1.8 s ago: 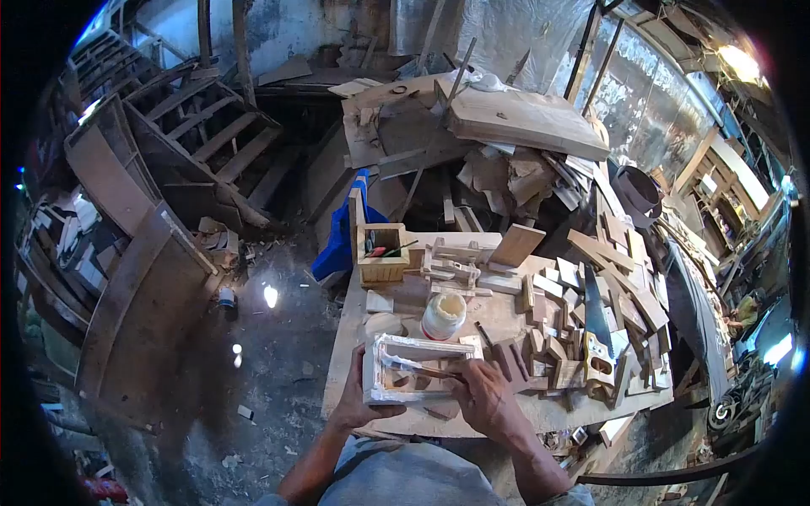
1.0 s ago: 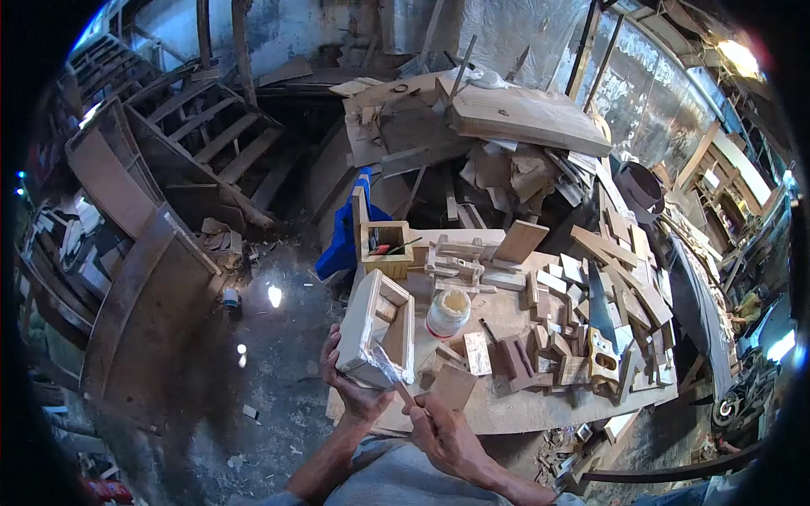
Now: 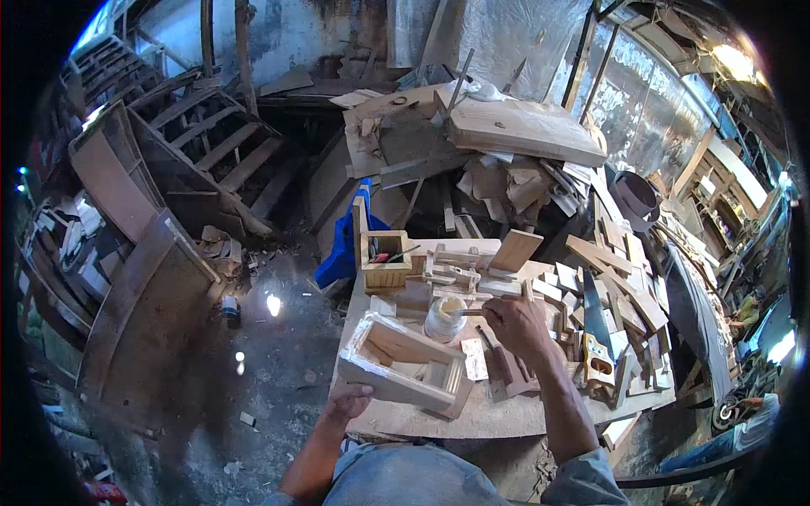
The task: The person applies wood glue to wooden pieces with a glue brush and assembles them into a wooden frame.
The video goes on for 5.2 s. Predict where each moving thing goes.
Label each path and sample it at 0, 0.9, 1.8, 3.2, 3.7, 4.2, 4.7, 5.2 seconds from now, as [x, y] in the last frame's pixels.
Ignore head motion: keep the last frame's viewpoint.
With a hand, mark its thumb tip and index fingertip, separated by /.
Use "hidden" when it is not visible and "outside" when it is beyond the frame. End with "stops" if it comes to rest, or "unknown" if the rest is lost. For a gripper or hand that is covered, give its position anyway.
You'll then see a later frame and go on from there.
open wooden box frame: [400, 363] [397, 387] [389, 393] [371, 405] [373, 398] [380, 392] [368, 386] [371, 391]
wooden glue stick applicator: [470, 312] [439, 335] [437, 344] [451, 369] [444, 381] [430, 393] [430, 389] [468, 359]
left hand: [361, 392]/[366, 355] [348, 389]/[389, 353] [352, 370]/[403, 364] [346, 372]/[391, 377] [345, 363]/[400, 367] stops
right hand: [491, 314]/[490, 313] [471, 341]/[461, 338] [478, 346]/[468, 340] [483, 364]/[473, 355] [481, 385]/[472, 376] [473, 410]/[461, 396] [458, 398]/[450, 398] [487, 366]/[477, 367]

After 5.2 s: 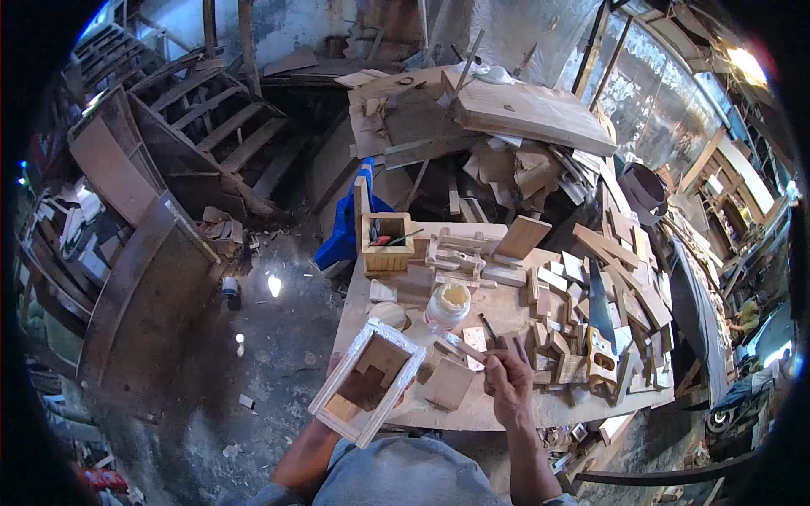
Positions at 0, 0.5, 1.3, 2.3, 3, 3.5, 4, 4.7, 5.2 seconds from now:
open wooden box frame: [367, 382] [380, 387] [378, 390] [364, 395] [381, 369] [427, 380] [434, 383] [426, 382] [423, 385]
wooden glue stick applicator: [470, 350] [373, 373] [477, 299] [463, 298] stops
square brown wooden panel: [448, 383] [448, 383] [448, 383] [449, 379] [498, 378] [465, 367] [496, 364] [509, 378] [464, 380]
left hand: [335, 349]/[396, 351] [354, 361]/[382, 370] [348, 360]/[378, 372] [325, 362]/[357, 347] [331, 348]/[361, 343] [404, 395]/[413, 349] [407, 407]/[413, 343] [397, 409]/[394, 345] [402, 418]/[403, 351]
right hand: [489, 360]/[479, 360] [419, 386]/[408, 373] [511, 315]/[505, 305] [434, 388]/[465, 371] [528, 380]/[494, 358] [450, 409]/[465, 345] [493, 394]/[511, 338] [556, 379]/[523, 332] [451, 420]/[474, 348]

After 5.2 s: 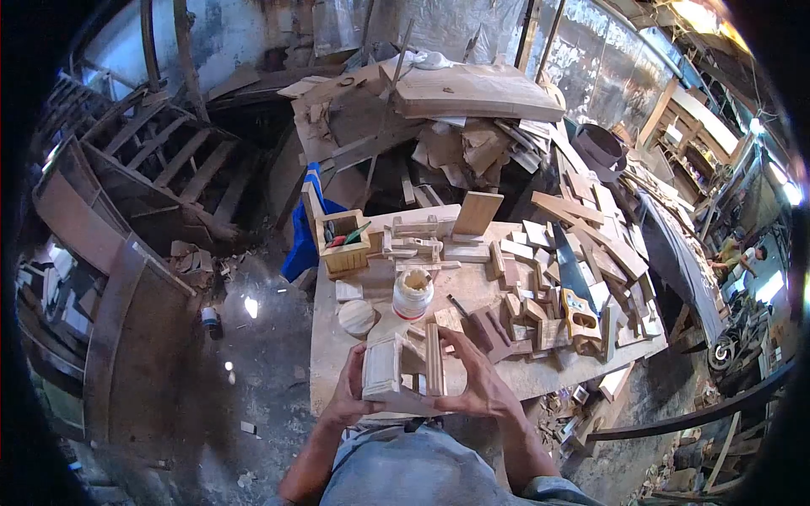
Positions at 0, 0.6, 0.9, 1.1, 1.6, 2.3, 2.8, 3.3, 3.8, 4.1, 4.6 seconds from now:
open wooden box frame: [399, 373] [404, 373] [405, 375] [406, 377] [406, 376] [406, 382] [392, 374] [391, 374] [408, 390] stops
square brown wooden panel: [433, 361] [421, 362] [421, 366] [422, 367] [425, 368] [424, 375] [406, 359] [405, 358] [418, 354] stops
left hand: [384, 410]/[373, 344] [393, 413]/[379, 341] [395, 416]/[379, 343] [395, 417]/[380, 344] [396, 420]/[384, 342] [395, 426]/[386, 351] [370, 399]/[376, 347] [365, 400]/[375, 356] [371, 384]/[393, 363] [381, 379]/[391, 359] [385, 377]/[384, 365]
right hand: [431, 403]/[441, 328] [425, 410]/[430, 332] [425, 412]/[428, 334] [427, 412]/[429, 335] [427, 413]/[430, 335] [424, 422]/[429, 343] [410, 407]/[424, 335] [410, 407]/[415, 343] [432, 354]/[421, 342] [434, 371]/[429, 347] [420, 385]/[420, 356]

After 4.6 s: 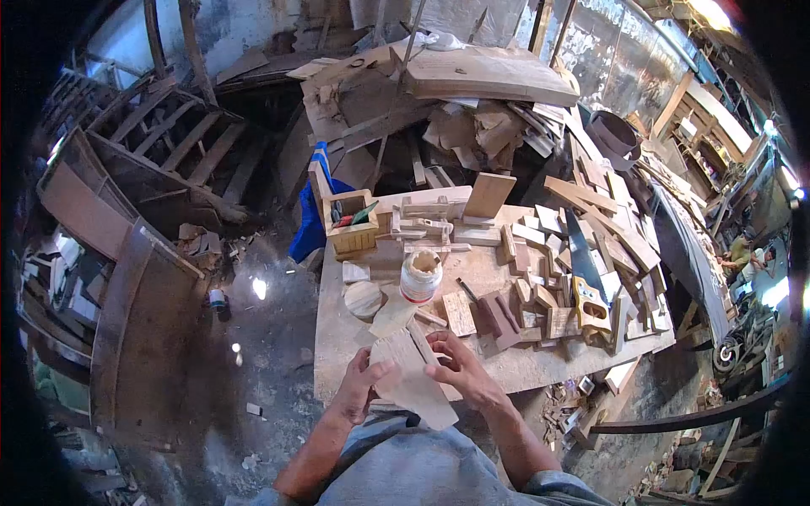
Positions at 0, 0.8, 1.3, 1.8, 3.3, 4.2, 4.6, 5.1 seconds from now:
open wooden box frame: [410, 377] [391, 372] [362, 365] [348, 370] [414, 361] stops
square brown wooden panel: [423, 345] [452, 316] [452, 331] [461, 334] [469, 331] [437, 337] [408, 320] [405, 283]
left hand: [389, 362]/[389, 349] [345, 366]/[377, 345] [315, 368]/[346, 339] [319, 406]/[314, 367] [385, 401]/[370, 346] [406, 402]/[358, 329] [417, 361]/[366, 299] [406, 328]/[371, 259]
right hand: [425, 372]/[426, 341] [482, 318]/[446, 316] [487, 325]/[446, 325] [497, 334]/[458, 329] [477, 364]/[473, 319] [460, 366]/[431, 323] [425, 351]/[410, 320] [428, 260]/[434, 262]

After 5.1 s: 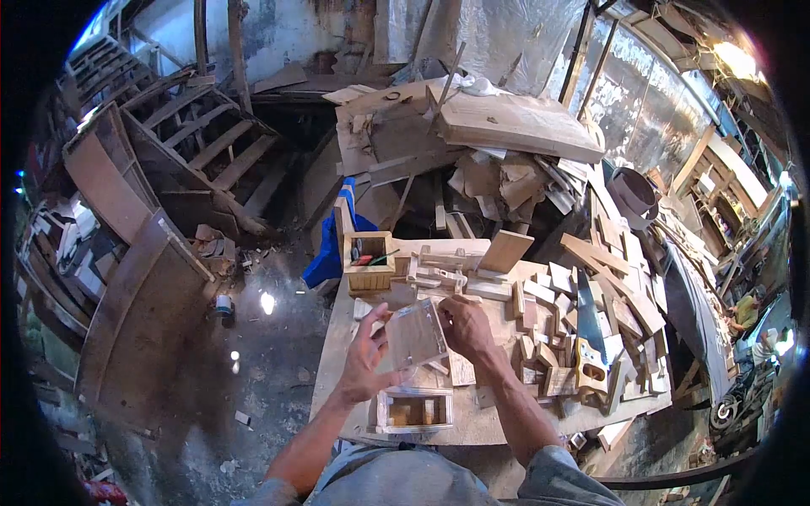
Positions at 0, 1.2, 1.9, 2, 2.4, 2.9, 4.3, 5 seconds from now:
wooden glue stick applicator: hidden [475, 349] [462, 356] [465, 353] [485, 336] [440, 317] [482, 304] [456, 307]
square brown wooden panel: [415, 334] [414, 314] [411, 321] [409, 322] [399, 313] [423, 298] [419, 314] [409, 305]
left hand: [410, 376]/[385, 305] [425, 350]/[379, 297] [419, 358]/[373, 307] [418, 359]/[372, 310] [409, 352]/[363, 302] [419, 326]/[394, 284] [414, 351]/[384, 282] [390, 337]/[396, 288]
right hand: [440, 312]/[445, 314] [518, 365]/[515, 357] [503, 364]/[496, 367] [509, 364]/[501, 370] [523, 346]/[516, 350] [442, 309]/[439, 304] [519, 306]/[510, 315] [468, 308]/[468, 305]

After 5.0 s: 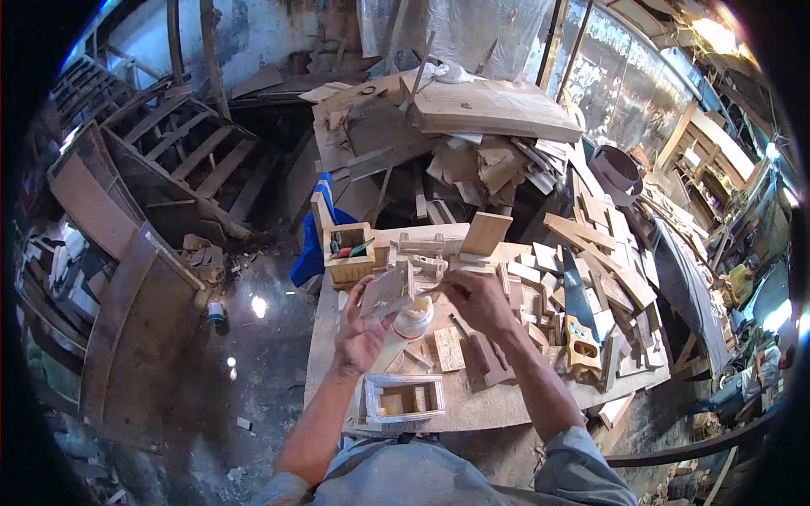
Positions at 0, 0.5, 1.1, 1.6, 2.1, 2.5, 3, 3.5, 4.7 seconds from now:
wooden glue stick applicator: [433, 290] [428, 297] [423, 304] [484, 298] [455, 326] [467, 335] [466, 318] [468, 313] [439, 356]
square brown wooden panel: [386, 291] [401, 280] [403, 279] [398, 290] [400, 324] [396, 324] [400, 331] [402, 339] [399, 327]
left hand: [369, 324]/[373, 276] [386, 306]/[385, 274] [386, 302]/[390, 272] [384, 325]/[378, 265] [384, 359]/[381, 289] [380, 357]/[375, 290] [385, 365]/[381, 295] [386, 374]/[387, 300] [396, 362]/[372, 296]
right hand: [446, 290]/[445, 287] [427, 303]/[423, 301] [430, 292]/[432, 295] [530, 303]/[518, 302] [500, 332]/[494, 323] [511, 337]/[503, 330] [507, 328]/[502, 320] [505, 334]/[504, 319] [484, 369]/[483, 359]

